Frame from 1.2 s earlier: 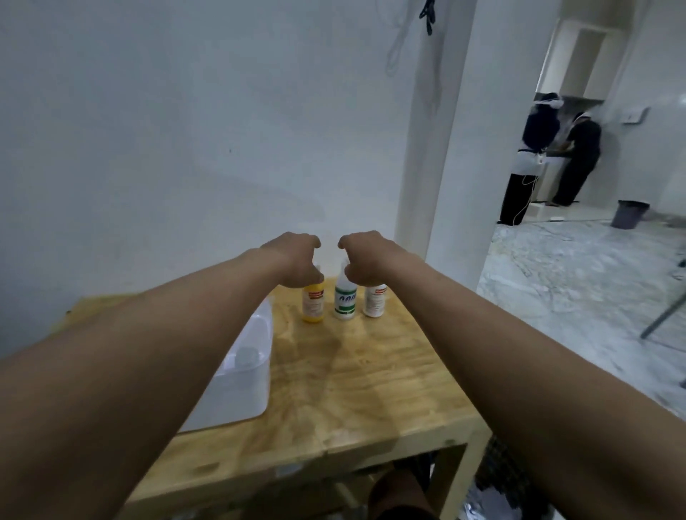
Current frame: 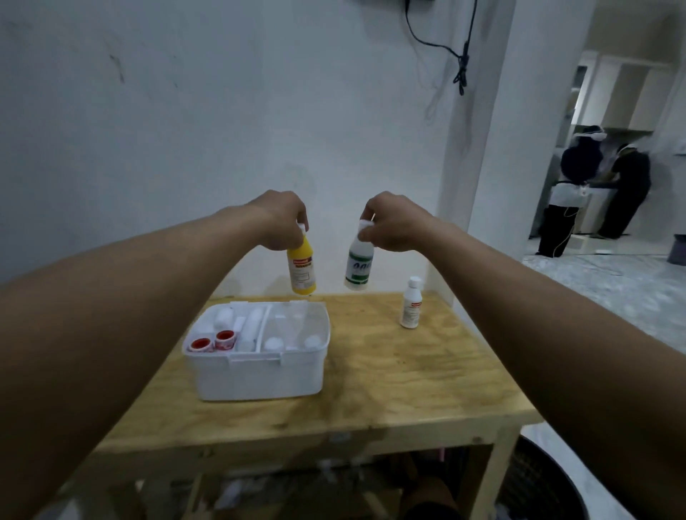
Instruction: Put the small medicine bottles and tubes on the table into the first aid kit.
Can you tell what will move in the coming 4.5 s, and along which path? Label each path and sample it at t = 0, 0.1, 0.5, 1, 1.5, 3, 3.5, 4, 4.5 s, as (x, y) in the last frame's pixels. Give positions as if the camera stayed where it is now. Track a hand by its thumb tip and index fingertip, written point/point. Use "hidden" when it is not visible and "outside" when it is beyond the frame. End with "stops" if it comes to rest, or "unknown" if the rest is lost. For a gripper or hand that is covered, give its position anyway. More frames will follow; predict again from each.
yellow medicine bottle: (301, 265) (295, 276) (279, 306) (281, 318) (278, 326) (279, 320) stops
white bottle with green label: (360, 258) (350, 258) (318, 277) (308, 304) (305, 324) stops
white bottle with red label: (412, 305) (412, 305) (412, 305) (412, 305) (412, 305) (412, 305) (409, 312) (362, 279) (297, 301)
left hand: (300, 234)/(305, 227) (293, 244)/(298, 238) (277, 282)/(284, 271) (282, 296)/(287, 285) (273, 305)/(283, 295) (269, 348)/(250, 326) (275, 360)/(252, 331) (270, 358)/(251, 327) (269, 358)/(254, 327)
right hand: (365, 231)/(370, 231) (358, 231)/(363, 232) (324, 248)/(325, 244) (306, 277)/(307, 265) (303, 301)/(304, 290) (403, 295)/(403, 275) (412, 292)/(411, 282) (368, 253)/(363, 244) (304, 265)/(299, 255)

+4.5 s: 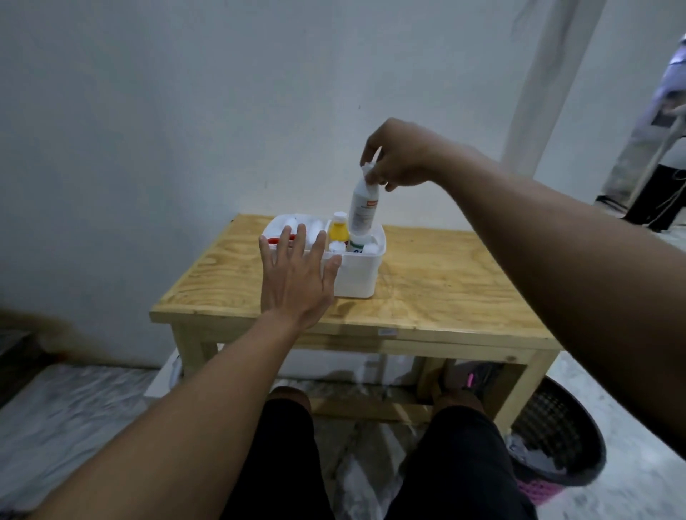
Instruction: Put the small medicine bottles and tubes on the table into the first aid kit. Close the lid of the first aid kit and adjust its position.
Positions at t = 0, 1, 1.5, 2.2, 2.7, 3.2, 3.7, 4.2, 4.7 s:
white bottle with red label: (363, 206) (353, 243) (351, 240) (351, 240) (351, 240) (351, 240) (351, 240) hidden hidden
first aid kit with clear lid: (330, 261) (330, 261) (330, 261) (330, 261) (323, 251) (322, 248) (322, 255) stops
left hand: (334, 255)/(320, 232) (333, 257)/(320, 232) (319, 185)/(313, 174) (296, 201)/(288, 211) (291, 160)/(285, 177) (270, 137)/(274, 163) (278, 177)/(267, 199) (316, 210)/(288, 203) (313, 266)/(288, 209)
right hand: (371, 175)/(366, 166) (347, 235)/(353, 229) (360, 178)/(373, 193) (382, 216)/(380, 219) (376, 164)/(379, 184) (394, 142)/(389, 175) (379, 193)/(384, 211) (358, 212)/(382, 213) (337, 250)/(368, 211)

